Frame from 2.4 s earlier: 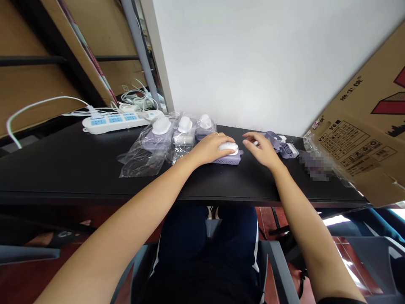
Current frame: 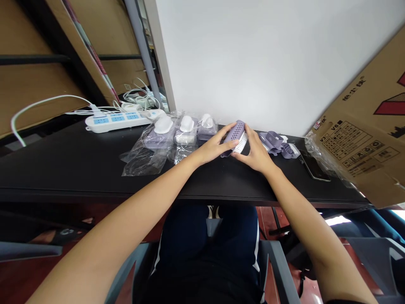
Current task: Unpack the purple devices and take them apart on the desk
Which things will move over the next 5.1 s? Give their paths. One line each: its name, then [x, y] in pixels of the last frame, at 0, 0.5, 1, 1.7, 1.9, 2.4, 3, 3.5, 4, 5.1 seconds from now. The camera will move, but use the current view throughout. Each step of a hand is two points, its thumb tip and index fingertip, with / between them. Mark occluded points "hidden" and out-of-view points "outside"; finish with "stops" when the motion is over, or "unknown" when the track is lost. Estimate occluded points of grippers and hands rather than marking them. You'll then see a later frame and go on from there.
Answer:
purple perforated device shell: [233, 138] [231, 141] [232, 141] [229, 139] [228, 138] [227, 139] [228, 140] [228, 137] [230, 139] [227, 143]
white oval brush: [240, 144] [238, 149] [238, 148] [235, 143] [234, 144] [234, 143] [234, 145] [235, 143] [238, 143] [232, 148]
left hand: [239, 142]/[240, 123] [235, 142]/[239, 127] [236, 142]/[240, 128] [231, 136]/[233, 126] [230, 135]/[231, 127] [230, 136]/[231, 128] [234, 135]/[233, 129] [231, 134]/[231, 128] [233, 137]/[234, 128] [232, 138]/[232, 132]
right hand: [232, 155]/[243, 122] [228, 157]/[236, 127] [226, 155]/[237, 128] [231, 152]/[237, 126] [239, 149]/[235, 136] [240, 148]/[236, 137] [240, 149]/[235, 138] [242, 147]/[239, 133] [231, 152]/[239, 127] [238, 150]/[234, 138]

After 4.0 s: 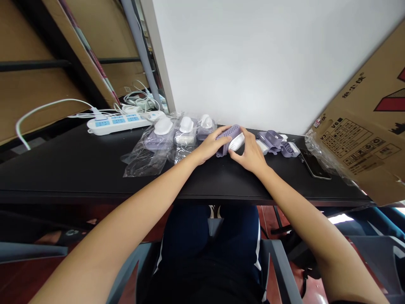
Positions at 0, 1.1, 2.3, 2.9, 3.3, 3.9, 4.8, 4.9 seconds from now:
purple perforated device shell: [229, 139] [226, 144] [226, 144] [227, 144] [228, 141] [228, 142] [244, 142] [252, 134]
white oval brush: [237, 143] [232, 149] [232, 150] [239, 150] [302, 132] [288, 155] [292, 168] [292, 168]
right hand: [231, 152]/[238, 127] [238, 150]/[233, 138] [235, 150]/[229, 138] [237, 149]/[234, 140] [303, 122]/[296, 122] [285, 143]/[286, 145] [241, 149]/[242, 135] [251, 141]/[256, 126]

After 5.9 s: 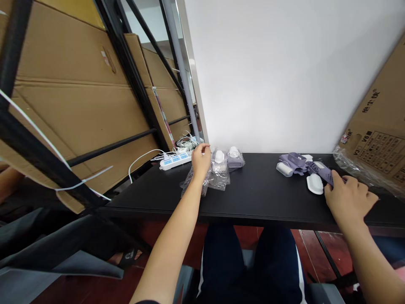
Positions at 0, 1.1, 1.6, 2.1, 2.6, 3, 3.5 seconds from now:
purple perforated device shell: [323, 173] [338, 188] stops
purple device with white oval brush: [235, 158] [243, 159] [248, 161] [248, 162] [248, 162] [245, 158] [246, 158]
clear plastic bag: [235, 160] [244, 160] [250, 163] [249, 164] [249, 164] [244, 159] [246, 164]
left hand: [206, 149]/[210, 146] [243, 149]/[246, 152] [250, 159]/[252, 157] [244, 156]/[248, 152] [245, 156]/[251, 152] [257, 168]/[265, 164] [242, 156]/[239, 155]
right hand: [330, 180]/[334, 172] [258, 150]/[254, 155] [257, 157]/[256, 161] [257, 176]/[254, 175] [252, 169]/[252, 169] [255, 168]/[255, 163] [246, 167]/[252, 160]

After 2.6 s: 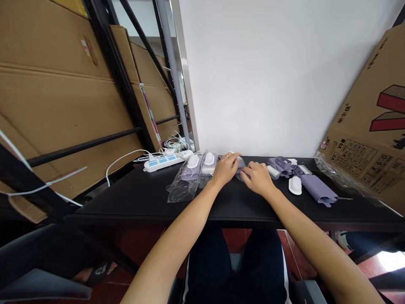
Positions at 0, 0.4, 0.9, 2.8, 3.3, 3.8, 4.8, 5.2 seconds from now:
purple device with white oval brush: [238, 165] [236, 161] [236, 161] [244, 171] [245, 172] [247, 172] [245, 159] [249, 156]
clear plastic bag: [239, 166] [235, 161] [236, 167] [210, 140] [226, 141] [344, 153] [336, 165] [336, 165]
clear plastic cap: hidden hidden hidden [234, 178] [234, 180] hidden hidden [236, 165]
small white roller: hidden hidden hidden [235, 177] [236, 178] hidden hidden [237, 164]
left hand: [235, 159]/[241, 155] [247, 171]/[254, 167] [232, 159]/[229, 158] [185, 145]/[194, 138] [204, 140]/[212, 137] [248, 176]/[245, 165] [241, 164]/[239, 150] [237, 154]/[237, 157]
right hand: [241, 171]/[242, 172] [245, 171]/[244, 166] [236, 170]/[242, 163] [254, 157]/[254, 161] [247, 154]/[251, 143] [343, 167]/[345, 163] [253, 151]/[255, 155] [259, 149]/[258, 152]

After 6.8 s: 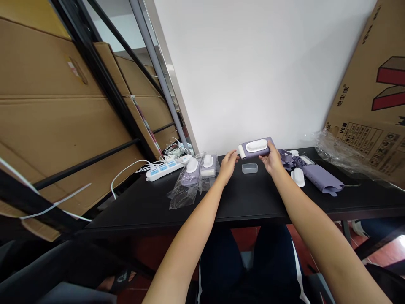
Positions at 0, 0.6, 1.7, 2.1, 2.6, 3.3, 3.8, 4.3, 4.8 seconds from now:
purple device with white oval brush: [257, 147] [252, 150] [248, 150] [243, 146] [243, 159] [243, 158] [238, 159] [236, 161] [234, 164]
clear plastic cap: [249, 168] [249, 168] [249, 168] [249, 168] [249, 168] [249, 168] [250, 164] [251, 160] [239, 152]
small white roller: [241, 151] [237, 157] [231, 153] [236, 151] [239, 158] [239, 156] [232, 155] [229, 155] [229, 152]
left hand: [236, 155]/[237, 152] [236, 152]/[234, 153] [238, 151]/[234, 145] [239, 155]/[237, 144] [239, 159]/[242, 152] [239, 158]/[241, 152] [233, 156]/[232, 150] [231, 155]/[229, 150] [225, 148]/[223, 149]
right hand: [268, 141]/[267, 144] [261, 139]/[262, 144] [263, 141]/[259, 143] [242, 151]/[239, 146] [243, 156]/[238, 156] [243, 155]/[240, 158] [242, 156]/[238, 152] [249, 166]/[248, 162] [240, 160]/[239, 156]

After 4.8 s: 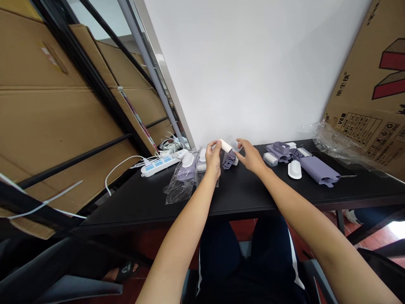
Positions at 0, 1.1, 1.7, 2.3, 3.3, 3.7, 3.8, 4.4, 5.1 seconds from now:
purple device with white oval brush: [230, 159] [230, 159] [232, 153] [231, 153] [229, 150] [242, 157] [242, 157] [231, 151] [226, 154]
clear plastic cap: [235, 145] [232, 151] [251, 149] [255, 152] [259, 153] stops
small white roller: [225, 146] [227, 152] [251, 149] [255, 152] [259, 153] stops
left hand: [221, 141]/[219, 143] [230, 144]/[227, 143] [234, 152]/[233, 149] [226, 151]/[226, 152] [225, 144]/[233, 147] [239, 149]/[246, 154] [239, 149]/[246, 154] [218, 141]/[217, 144] [216, 145]/[215, 149]
right hand: [237, 154]/[235, 149] [229, 154]/[232, 148] [254, 153]/[254, 147] [255, 156]/[258, 150] [234, 150]/[234, 141] [247, 139]/[244, 144] [246, 141]/[246, 144] [243, 143]/[243, 150] [237, 149]/[243, 155]

